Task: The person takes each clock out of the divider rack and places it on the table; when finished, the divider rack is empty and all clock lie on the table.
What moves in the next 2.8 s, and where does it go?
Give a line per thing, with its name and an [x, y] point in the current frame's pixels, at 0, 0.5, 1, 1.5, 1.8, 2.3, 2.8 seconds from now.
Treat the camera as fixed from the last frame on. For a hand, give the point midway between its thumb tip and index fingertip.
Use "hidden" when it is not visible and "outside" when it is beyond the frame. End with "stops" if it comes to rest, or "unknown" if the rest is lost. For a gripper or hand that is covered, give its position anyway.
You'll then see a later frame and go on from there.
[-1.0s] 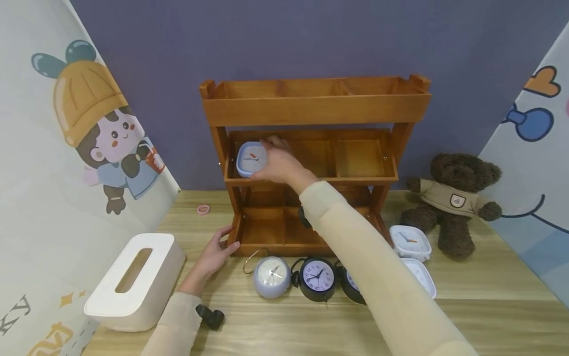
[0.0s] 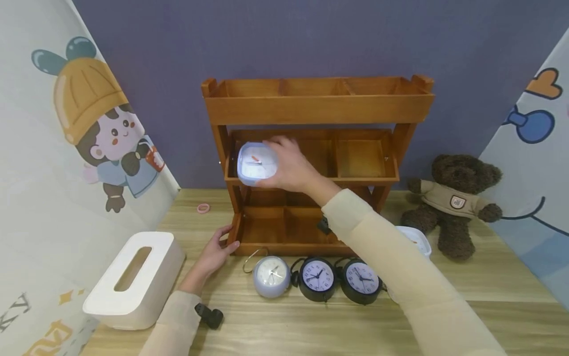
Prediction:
light blue square alarm clock: [257, 163] [263, 217] [255, 272] [251, 314] [250, 322] stops
right hand: [260, 163] [264, 216] [258, 271] [253, 314] [253, 322] stops

